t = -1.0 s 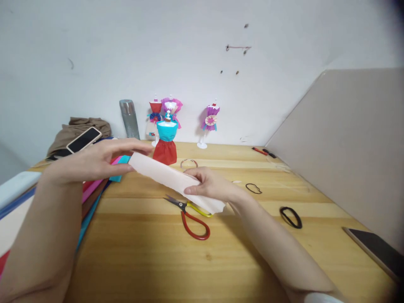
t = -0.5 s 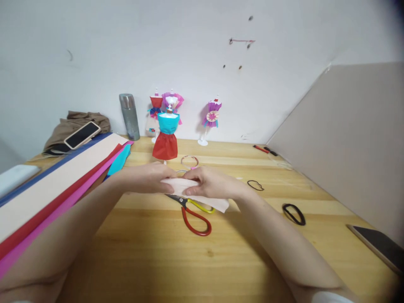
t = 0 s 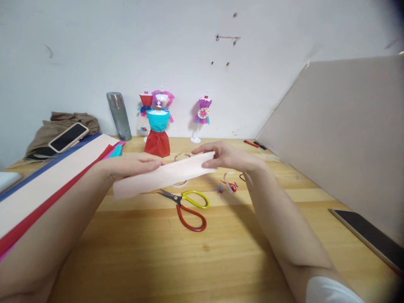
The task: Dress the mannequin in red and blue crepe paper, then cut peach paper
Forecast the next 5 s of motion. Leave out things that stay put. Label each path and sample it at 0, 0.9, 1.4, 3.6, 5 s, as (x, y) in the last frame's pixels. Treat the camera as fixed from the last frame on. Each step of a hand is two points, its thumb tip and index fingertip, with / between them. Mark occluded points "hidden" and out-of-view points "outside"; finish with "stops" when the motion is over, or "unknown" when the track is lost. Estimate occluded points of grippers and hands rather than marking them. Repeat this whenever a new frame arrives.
wide peach crepe paper piece: (166, 175) (168, 160) (130, 122) (170, 180) (172, 161)
left hand: (166, 166)/(167, 169) (163, 167)/(160, 162) (143, 131)/(141, 127) (177, 149)/(180, 147) (181, 162)/(175, 164)
right hand: (203, 167)/(191, 156) (201, 155)/(193, 140) (197, 137)/(179, 138) (183, 160)/(186, 160) (178, 161)/(180, 160)

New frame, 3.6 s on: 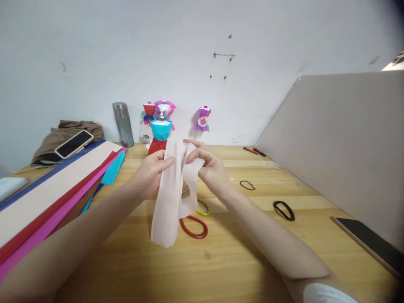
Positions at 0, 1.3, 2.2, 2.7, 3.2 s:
wide peach crepe paper piece: (172, 185) (174, 168) (188, 168) (186, 176) (173, 200)
left hand: (179, 156)/(181, 154) (183, 168)/(177, 170) (186, 195)/(188, 190) (193, 191)/(192, 184) (181, 164)/(175, 171)
right hand: (185, 166)/(188, 166) (180, 167)/(182, 166) (193, 153)/(199, 159) (190, 159)/(193, 157) (178, 185)/(179, 183)

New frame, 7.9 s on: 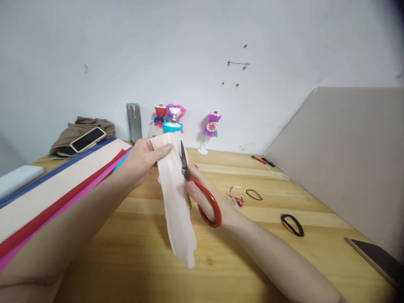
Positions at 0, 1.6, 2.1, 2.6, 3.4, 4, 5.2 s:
wide peach crepe paper piece: (174, 194) (170, 200) (134, 188) (115, 189) (150, 164) (152, 175) (174, 159)
narrow peach crepe paper strip: hidden hidden (180, 196) (157, 221) stops
scissors with red and yellow handles: (196, 188) (194, 188) (192, 191) (182, 218) (170, 254) stops
left hand: (178, 145)/(178, 150) (183, 156)/(181, 162) (166, 157)/(163, 164) (131, 147)/(118, 152) (149, 125)/(142, 133) (140, 169)/(147, 160) (153, 155)/(142, 160)

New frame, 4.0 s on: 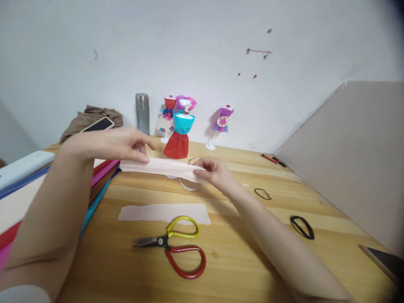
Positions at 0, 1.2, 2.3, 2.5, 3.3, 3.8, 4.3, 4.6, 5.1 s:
wide peach crepe paper piece: (161, 167) (184, 151) (174, 164) (174, 163) (175, 170) (179, 162) (182, 159) (181, 156) (172, 158)
left hand: (150, 160)/(156, 151) (163, 146)/(151, 151) (162, 157)/(158, 162) (158, 155)/(161, 157) (174, 167)/(176, 165) (168, 159)/(157, 162) (157, 160)/(161, 153) (158, 150)/(153, 152) (155, 155)/(141, 156)
right hand: (194, 172)/(194, 171) (218, 146)/(219, 153) (203, 160)/(204, 155) (207, 157)/(204, 154) (203, 166)/(200, 154) (210, 155)/(210, 156) (216, 147)/(218, 154) (214, 168)/(212, 131) (215, 155)/(212, 154)

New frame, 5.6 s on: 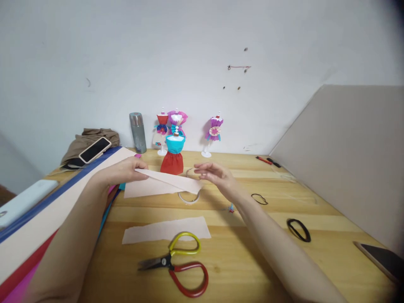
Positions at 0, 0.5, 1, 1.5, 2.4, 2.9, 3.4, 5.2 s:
wide peach crepe paper piece: (162, 183) (161, 180) (170, 172) (169, 166) (177, 163) (175, 169) (176, 170) (164, 204)
left hand: (148, 177)/(142, 179) (146, 174)/(141, 175) (147, 166)/(145, 165) (145, 152)/(141, 140) (148, 160)/(148, 159) (148, 159)/(142, 166) unknown
right hand: (203, 177)/(198, 171) (196, 179)/(195, 182) (203, 166)/(204, 170) (206, 168)/(210, 149) (213, 165)/(212, 163) (208, 161)/(210, 165) (206, 162)/(210, 166) unknown

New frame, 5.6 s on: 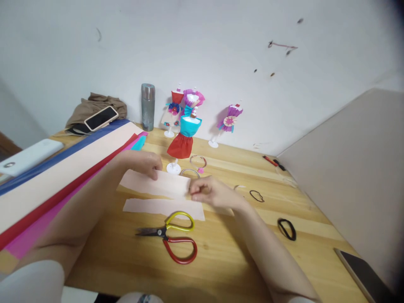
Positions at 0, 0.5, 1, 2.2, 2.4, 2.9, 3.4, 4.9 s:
wide peach crepe paper piece: (158, 184) (156, 177) (172, 177) (183, 168) (183, 169) (184, 163) (185, 160) (180, 160)
left hand: (155, 178)/(151, 176) (157, 175)/(157, 174) (163, 173)/(164, 171) (161, 168)/(162, 171) (162, 169)/(155, 170) (160, 157)/(154, 158) (162, 151)/(155, 152) (170, 148)/(170, 151)
right hand: (189, 198)/(193, 199) (184, 227)/(172, 212) (191, 191)/(195, 195) (210, 160)/(209, 162) (210, 161)/(211, 165) (213, 158)/(213, 163) (214, 157)/(213, 162) (216, 167)/(210, 159)

